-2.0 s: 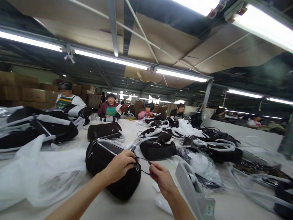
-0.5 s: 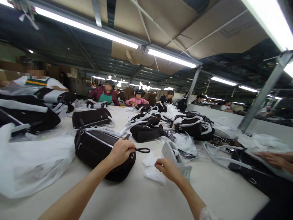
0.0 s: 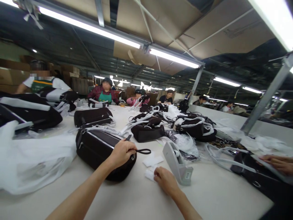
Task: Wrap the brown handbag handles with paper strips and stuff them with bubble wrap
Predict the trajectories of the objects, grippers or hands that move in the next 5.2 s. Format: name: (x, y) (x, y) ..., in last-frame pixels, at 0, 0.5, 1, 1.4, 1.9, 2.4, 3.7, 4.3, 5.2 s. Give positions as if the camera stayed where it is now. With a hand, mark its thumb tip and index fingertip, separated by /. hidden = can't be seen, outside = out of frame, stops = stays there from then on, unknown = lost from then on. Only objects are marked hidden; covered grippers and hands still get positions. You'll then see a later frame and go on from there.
dark brown handbag with wrapped handles: (105, 153) (105, 153) (104, 152) (104, 153) (104, 153) (104, 152) (104, 153) (102, 154) (91, 164)
white paper strip: (153, 160) (153, 160) (151, 161) (155, 161) (158, 156) (151, 162) (152, 153) (134, 150) (106, 191)
left hand: (134, 151)/(137, 153) (134, 150)/(137, 153) (134, 150)/(137, 154) (134, 150)/(136, 154) (133, 151)/(136, 155) (133, 150)/(137, 154) (135, 151)/(137, 157) (134, 150)/(138, 155) (95, 178)/(94, 189)
right hand: (157, 177)/(155, 176) (157, 163)/(155, 163) (151, 156)/(153, 156) (153, 153)/(155, 158) (156, 154)/(157, 155) (151, 165)/(148, 160) (157, 156)/(154, 160) (141, 155)/(140, 155) (107, 184)/(113, 149)

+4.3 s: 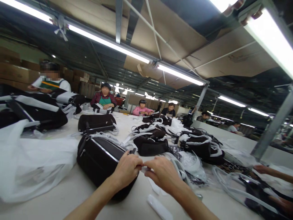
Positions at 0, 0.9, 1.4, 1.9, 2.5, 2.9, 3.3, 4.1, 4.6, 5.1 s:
dark brown handbag with wrapped handles: (106, 165) (96, 176) (79, 186) (56, 199) outside outside (63, 219) (68, 217) (69, 219) (75, 216)
white paper strip: (145, 166) (123, 213) outside outside hidden hidden hidden outside outside outside
left hand: (140, 165)/(143, 171) (99, 194)/(97, 207) outside unknown
right hand: (147, 171)/(146, 171) (111, 202)/(118, 161) outside/(47, 192) outside outside outside outside outside outside outside

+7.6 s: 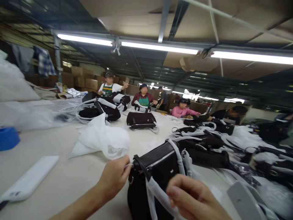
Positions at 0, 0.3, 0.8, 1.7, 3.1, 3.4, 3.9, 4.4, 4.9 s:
dark brown handbag with wrapped handles: (158, 182) (158, 181) (158, 179) (159, 181) (160, 186) (160, 185) (164, 176) (168, 180) (166, 182)
white paper strip: (129, 165) (133, 167) (131, 167) (128, 165) (116, 169) (117, 168) (125, 173) (135, 180) (134, 177)
small piece of clear tape: (168, 194) (134, 166) (132, 167) hidden hidden hidden hidden hidden hidden
left hand: (130, 164)/(128, 171) (129, 168)/(130, 174) (126, 168)/(130, 176) (125, 162)/(126, 169) (132, 173)/(126, 167) (130, 173)/(127, 171) (132, 177)/(128, 183) (132, 183)/(131, 183) (134, 185)/(134, 181)
right hand: (170, 188)/(172, 202) (133, 162)/(135, 170) (133, 164)/(135, 164) (132, 166)/(132, 162) (132, 173)/(128, 181) (132, 177)/(127, 183) (131, 155)/(124, 160) unknown

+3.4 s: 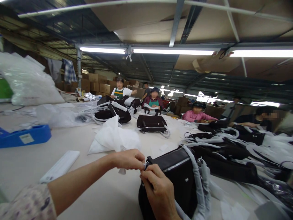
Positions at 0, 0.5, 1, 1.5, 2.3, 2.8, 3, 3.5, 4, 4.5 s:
dark brown handbag with wrapped handles: (172, 186) (176, 178) (180, 182) (179, 184) (176, 181) (172, 180) (172, 180) (172, 180) (172, 180) (172, 182)
white paper strip: (130, 165) (139, 171) (148, 178) (147, 175) (141, 170) (137, 167) (138, 167) (138, 164) hidden hidden
left hand: (143, 171)/(140, 169) (146, 175)/(141, 180) (146, 180)/(144, 181) (148, 181)/(147, 178) (143, 165)/(140, 173) (137, 166)/(133, 175) (136, 167)/(132, 176) (135, 169)/(134, 177) (135, 167)/(134, 176) (135, 167)/(133, 174)
right hand: (145, 176)/(140, 181) (144, 154)/(137, 159) unknown

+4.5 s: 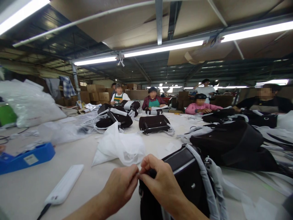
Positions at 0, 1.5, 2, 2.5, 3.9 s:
white paper strip: hidden (134, 177) (133, 178) (132, 181) (130, 163)
left hand: (137, 174)/(136, 182) (132, 183)/(136, 179) (138, 178)/(139, 184) (140, 184)/(143, 185) (141, 170)/(138, 175)
right hand: (145, 176)/(143, 171) (139, 172)/(134, 169) (139, 172)/(137, 164) (142, 185)/(136, 162) (144, 179)/(136, 169)

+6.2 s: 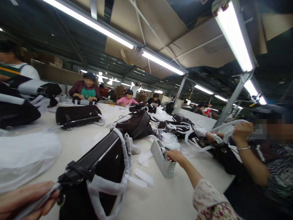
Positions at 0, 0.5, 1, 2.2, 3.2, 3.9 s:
dark brown handbag with wrapped handles: hidden hidden (86, 189) (84, 178) (81, 180) (90, 174)
white paper strip: hidden hidden outside outside (7, 212) outside
small piece of clear tape: hidden (175, 168) (119, 187) (52, 190) (42, 190) hidden

